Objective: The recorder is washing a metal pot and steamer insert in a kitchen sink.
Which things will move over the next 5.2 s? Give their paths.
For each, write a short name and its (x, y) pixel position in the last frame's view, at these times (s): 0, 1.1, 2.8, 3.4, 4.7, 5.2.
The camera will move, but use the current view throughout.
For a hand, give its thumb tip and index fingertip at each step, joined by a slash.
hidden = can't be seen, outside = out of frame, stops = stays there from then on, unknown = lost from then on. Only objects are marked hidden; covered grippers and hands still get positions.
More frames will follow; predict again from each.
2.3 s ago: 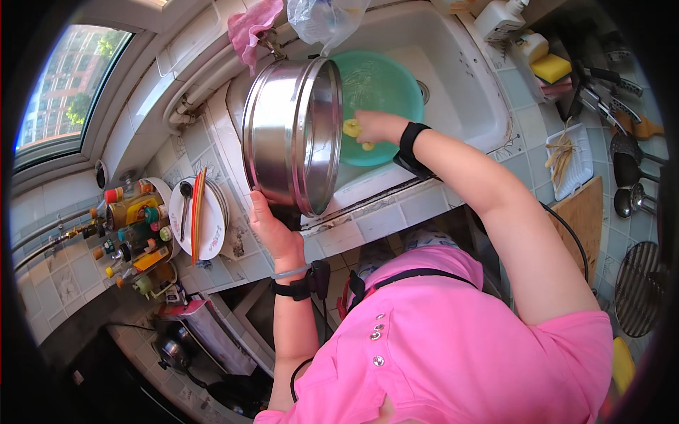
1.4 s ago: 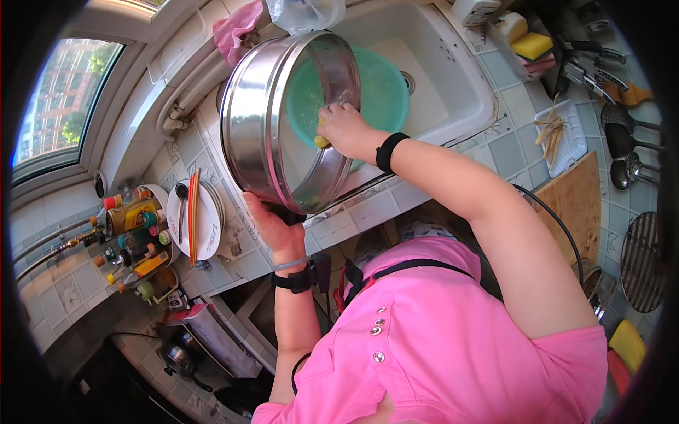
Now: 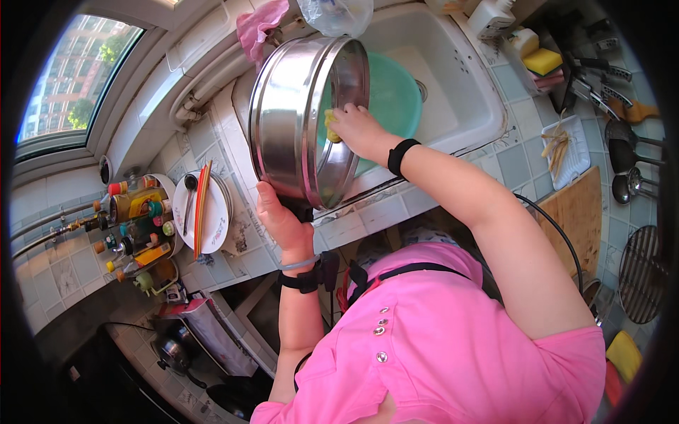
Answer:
stainless steel steamer insert: (309, 122) (294, 123) (297, 117) (301, 114) (308, 109) (300, 114)
soft yellow dishcloth: (332, 126) (333, 169) (361, 117) (324, 174) hidden (323, 159)
left hand: (253, 185)/(275, 171) (251, 185)/(275, 176) (262, 160)/(282, 165) (255, 165)/(276, 159) (252, 174)/(276, 163) (245, 168)/(269, 163)
right hand: (338, 142)/(332, 136) (336, 163)/(334, 164) (365, 127)/(363, 119) (327, 174)/(314, 168) (315, 179)/(305, 180) (343, 164)/(327, 155)

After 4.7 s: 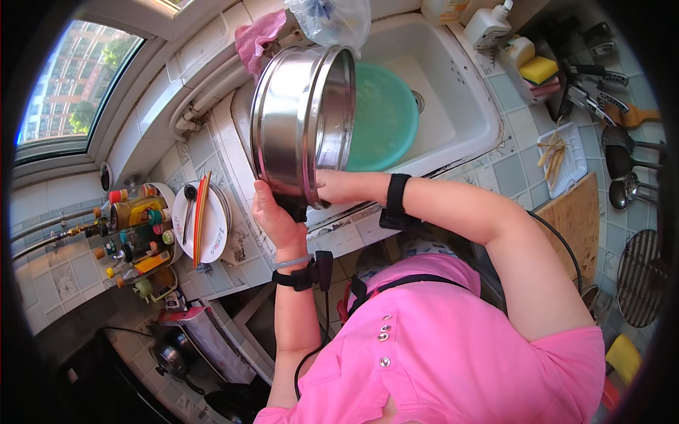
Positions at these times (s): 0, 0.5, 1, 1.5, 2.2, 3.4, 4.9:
stainless steel steamer insert: (303, 124) (295, 129) (305, 132) (309, 126) (313, 113) (327, 123) (322, 124)
soft yellow dishcloth: hidden (319, 171) (315, 185) (310, 199) (359, 130) hidden (336, 180)
left hand: (248, 188)/(273, 177) (241, 182)/(265, 178) (246, 151)/(269, 136) (301, 172)/(250, 148) (313, 168)/(262, 144) (325, 185)/(274, 162) (324, 185)/(271, 168)
right hand: (311, 192)/(302, 192) (339, 176)/(323, 167) (326, 206)/(324, 195) (323, 195)/(315, 193) (374, 138)/(368, 128) (335, 151)/(332, 150) (344, 175)/(337, 177)

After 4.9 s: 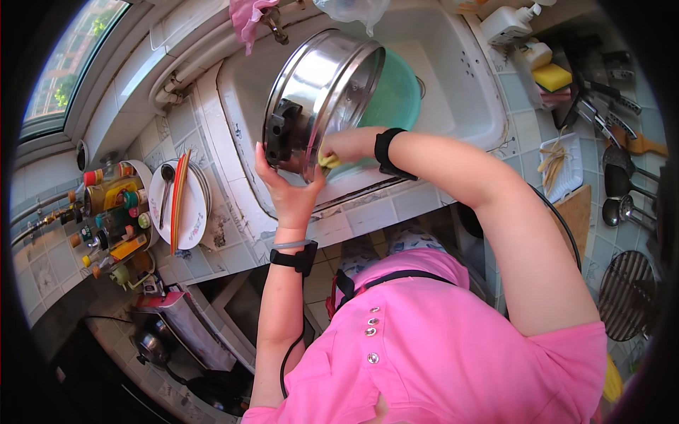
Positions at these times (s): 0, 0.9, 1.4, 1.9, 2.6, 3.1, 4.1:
stainless steel steamer insert: (323, 101) (338, 92) (337, 94) (340, 94) (323, 99) (318, 92) (325, 105)
soft yellow dishcloth: (329, 161) (337, 159) (330, 156) (341, 152) (356, 147) (374, 138) (339, 127)
left hand: (318, 167)/(261, 145) (330, 149)/(279, 100) (330, 157)/(288, 127) (327, 162)/(280, 134) (316, 165)/(264, 137) (315, 164)/(260, 135) (318, 176)/(267, 147)
right hand: (338, 156)/(330, 158) (341, 156)/(330, 158) (334, 156)/(334, 156) (327, 166)/(326, 167) (367, 141)/(358, 139) (380, 130)/(373, 124) (342, 135)/(339, 135)

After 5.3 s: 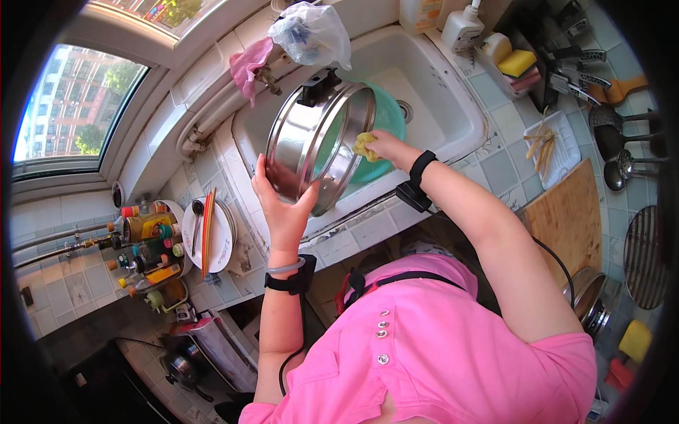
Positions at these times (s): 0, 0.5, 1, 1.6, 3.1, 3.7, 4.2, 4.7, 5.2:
stainless steel steamer insert: (320, 143) (324, 139) (278, 160) (278, 158) (289, 144) (292, 151) (287, 157) (280, 155) (293, 157)
soft yellow dishcloth: (366, 146) (362, 145) (358, 145) (308, 190) (308, 187) (322, 116) (316, 131) (325, 156) (332, 158)
left hand: (312, 185)/(261, 159) (307, 190)/(302, 186) (249, 203)/(258, 204) (248, 196)/(257, 198) (227, 184)/(245, 196) (229, 184)/(249, 194) (229, 190)/(248, 197) (225, 191)/(245, 198) (237, 189)/(256, 195)
right hand: (364, 144)/(361, 141) (332, 155)/(329, 157) (359, 148)/(356, 144) (310, 192)/(306, 186) (318, 180)/(310, 179) (332, 144)/(323, 135) (328, 150)/(318, 141) (334, 166)/(329, 164) (339, 170)/(334, 170)

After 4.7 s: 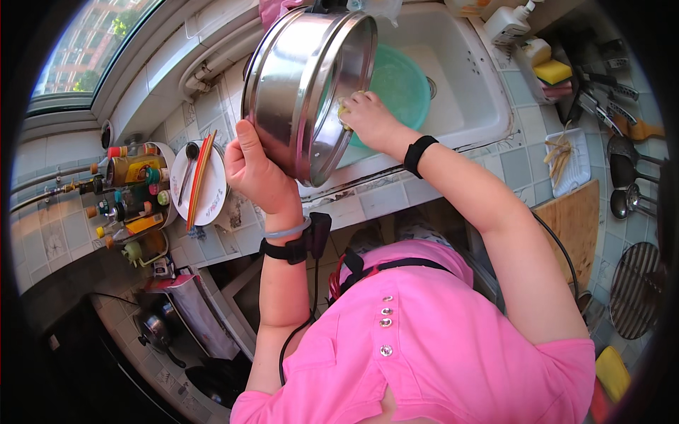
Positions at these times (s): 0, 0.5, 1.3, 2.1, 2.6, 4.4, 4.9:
stainless steel steamer insert: (309, 95) (321, 101) (321, 103) (357, 82) (349, 83) (327, 88) (333, 80)
soft yellow dishcloth: (344, 113) (350, 117) (341, 149) (361, 131) (339, 151) (342, 131) (382, 110)
left hand: (235, 127)/(257, 139) (249, 127)/(269, 138) (281, 93)/(269, 86) (334, 104)/(324, 103) (311, 102)/(312, 106) (279, 118)/(288, 126) (290, 109)/(301, 117)
right hand: (353, 125)/(346, 123) (356, 131)/(350, 130) (349, 146)/(341, 150) (370, 126)/(364, 126) (343, 144)/(331, 141) (353, 133)/(344, 133) (386, 116)/(381, 111)

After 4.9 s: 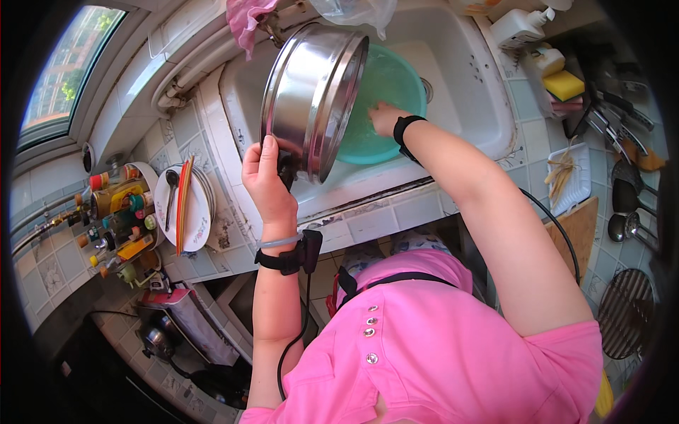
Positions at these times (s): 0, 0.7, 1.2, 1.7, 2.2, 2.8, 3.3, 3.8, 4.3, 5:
stainless steel steamer insert: (314, 103) (321, 106) (309, 107) (306, 110) (330, 97) (342, 96) (350, 98) (339, 111) (338, 128) (350, 123)
soft yellow dishcloth: (372, 114) (345, 131) (341, 140) (342, 105) hidden hidden (367, 133) (394, 99) (398, 90) (402, 73)
left hand: (267, 140)/(279, 149) (274, 144)/(284, 151) (262, 154)/(274, 160) (256, 152)/(273, 155) (284, 113)/(297, 120) (294, 103)/(308, 112) (303, 107)/(315, 116) (285, 132)/(295, 145) (341, 131)/(330, 145) (370, 134)/(357, 148)
right hand: (377, 123)/(372, 115) (340, 122)/(337, 118) (343, 141)/(340, 138) (351, 116)/(350, 112) (372, 106)/(371, 104) (365, 77)/(361, 68) (373, 121)/(372, 121) (396, 94)/(394, 90) (397, 103)/(403, 86) (402, 95)/(406, 71)

